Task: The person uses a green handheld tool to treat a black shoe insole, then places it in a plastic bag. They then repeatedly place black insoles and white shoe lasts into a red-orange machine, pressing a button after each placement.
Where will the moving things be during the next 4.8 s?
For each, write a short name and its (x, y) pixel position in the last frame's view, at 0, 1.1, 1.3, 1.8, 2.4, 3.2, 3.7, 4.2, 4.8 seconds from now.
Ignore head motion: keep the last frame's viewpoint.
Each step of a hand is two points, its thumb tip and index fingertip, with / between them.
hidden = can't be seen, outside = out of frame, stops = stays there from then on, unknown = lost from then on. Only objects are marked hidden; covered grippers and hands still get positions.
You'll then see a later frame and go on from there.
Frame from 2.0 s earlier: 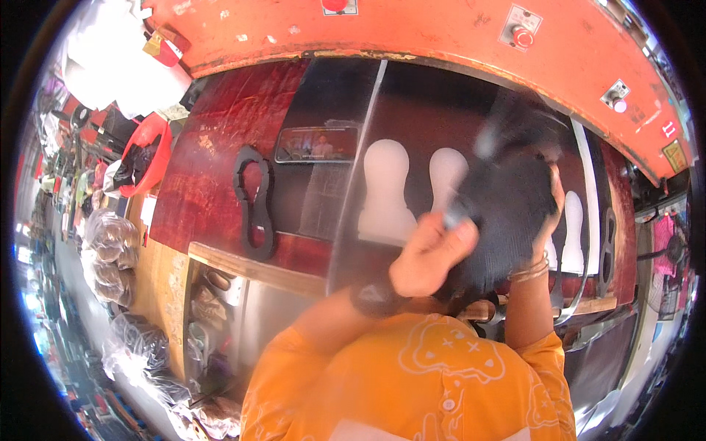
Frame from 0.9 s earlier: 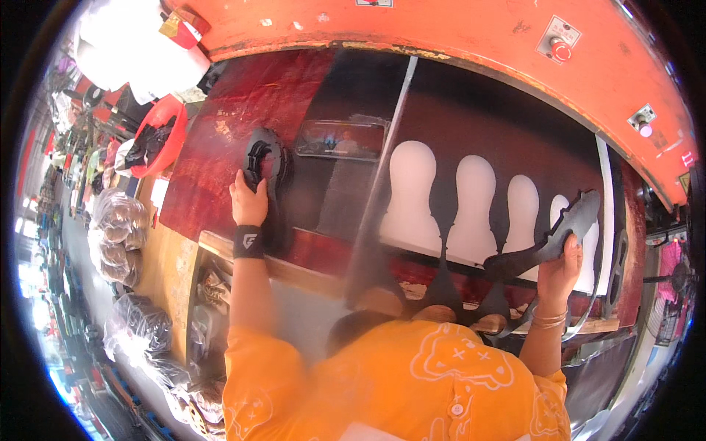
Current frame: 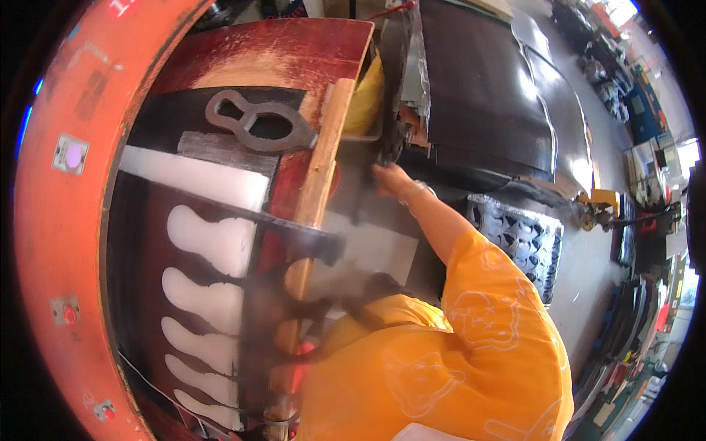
sole-shaped metal cutting die: (258, 120) (258, 120) (246, 112) (172, 237) (164, 372) (162, 369) (155, 362) (139, 353) hidden
large black sheet with cutouts: (149, 287) (190, 287) (195, 283) (188, 302) (177, 310) (174, 309) (159, 301) (152, 288) (151, 274)
red sliding press table: (215, 232) (215, 232) (215, 232) (215, 232) (215, 232) (215, 232) (215, 232) (199, 302) (186, 293)
left hand: (231, 429)/(218, 432) (224, 416)/(207, 415) (228, 413)/(211, 411) (227, 408)/(213, 406) (226, 407)/(214, 409) (214, 402)/(200, 402) (201, 396)/(191, 397) (191, 369)/(184, 371) (157, 352)/(152, 354)
right hand: (374, 170)/(382, 168) (291, 171)/(278, 154) (287, 129)/(258, 100) (173, 242)/(158, 200) (194, 391)/(168, 384) (197, 391)/(173, 388) (178, 380)/(152, 370) (80, 160)/(76, 126) (120, 232)/(116, 217)

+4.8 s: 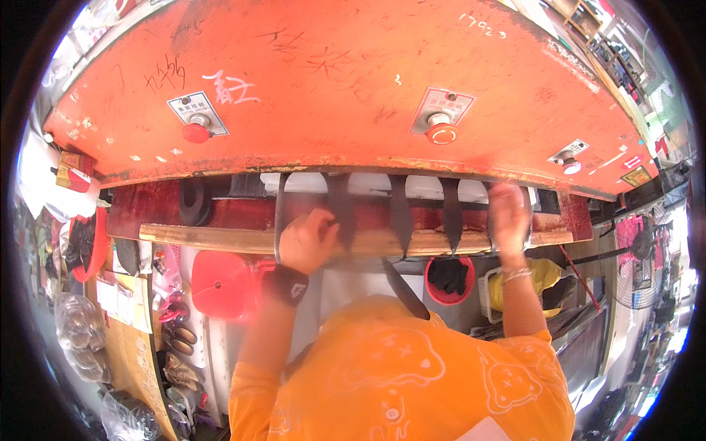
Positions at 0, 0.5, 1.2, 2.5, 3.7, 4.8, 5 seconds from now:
sole-shaped metal cutting die: hidden hidden (311, 221) (386, 206) stops
large black sheet with cutouts: (400, 193) (399, 204) (403, 241) (402, 206) (395, 234) (396, 234) (404, 215)
red sliding press table: (359, 215) (362, 218) (352, 266) (375, 240) (380, 263) (391, 262) (405, 245)
left hand: (334, 226)/(329, 219) (335, 223)/(328, 218) (342, 342)/(338, 326) (331, 261)/(328, 246) (329, 310)/(323, 298) (328, 307)/(325, 299) (324, 274)/(320, 265)
right hand: (494, 205)/(501, 194) (426, 252)/(426, 236) (317, 276)/(308, 228) (572, 151)/(590, 154) (372, 245)/(384, 198) (538, 177)/(570, 168) (567, 139)/(595, 142)

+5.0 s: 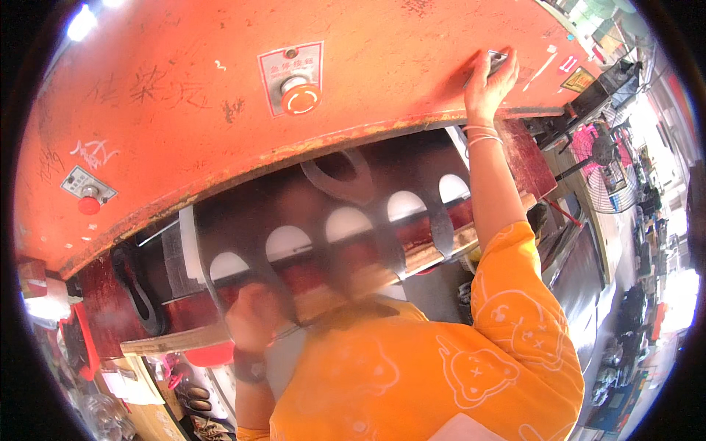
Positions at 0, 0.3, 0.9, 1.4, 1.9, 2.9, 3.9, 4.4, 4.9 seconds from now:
sole-shaped metal cutting die: (339, 176) (339, 176) (339, 176) (339, 176) (396, 191) (394, 143) (394, 143) (444, 172) (464, 133)
large black sheet with cutouts: (325, 204) (317, 177) (337, 179) (316, 221) (322, 239) (326, 175) (324, 217) (333, 234) (324, 205)
red sliding press table: (331, 237) (325, 216) (332, 221) (338, 248) (343, 272) (341, 211) (352, 244) (360, 263) (344, 243)
left hand: (267, 294)/(259, 287) (250, 260)/(242, 251) (245, 256)/(237, 248) (279, 329)/(268, 323) (293, 363)/(288, 362) (239, 251)/(234, 255) (267, 321)/(262, 327) (290, 355)/(284, 360) (264, 312)/(258, 319)
right hand: (479, 59)/(515, 53) (458, 129)/(465, 116) (401, 240)/(395, 223) (347, 227)/(344, 174) (411, 240)/(399, 202) (435, 167)/(438, 152) (389, 208)/(395, 161) (444, 214)/(440, 178) (484, 131)/(500, 119)

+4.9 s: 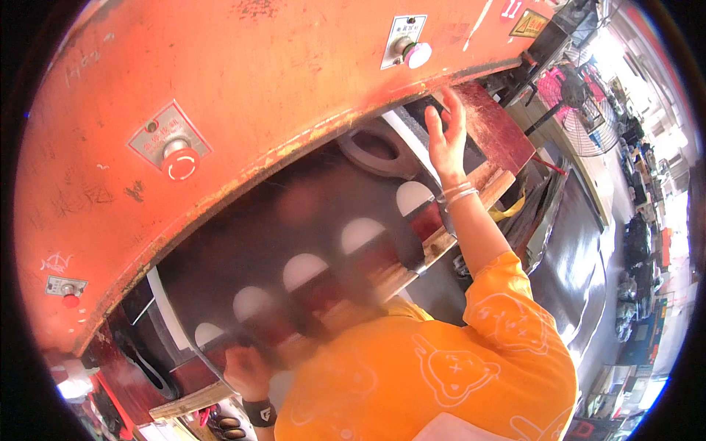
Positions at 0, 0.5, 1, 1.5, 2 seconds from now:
sole-shaped metal cutting die: (375, 149) (375, 149) (372, 159) (368, 169) (365, 179)
large black sheet with cutouts: (281, 226) (283, 195) (278, 193) (284, 191) (284, 248)
red sliding press table: (303, 265) (305, 230) (299, 226) (299, 231) (297, 273)
left hand: (249, 347)/(246, 353) (214, 299)/(213, 315) (203, 292)/(200, 307) (210, 293)/(207, 311) (223, 377)/(198, 370)
right hand: (424, 109)/(442, 89) (403, 38)/(448, 18) (414, 150)/(418, 155) (418, 176)/(427, 173) (379, 192)/(377, 145)

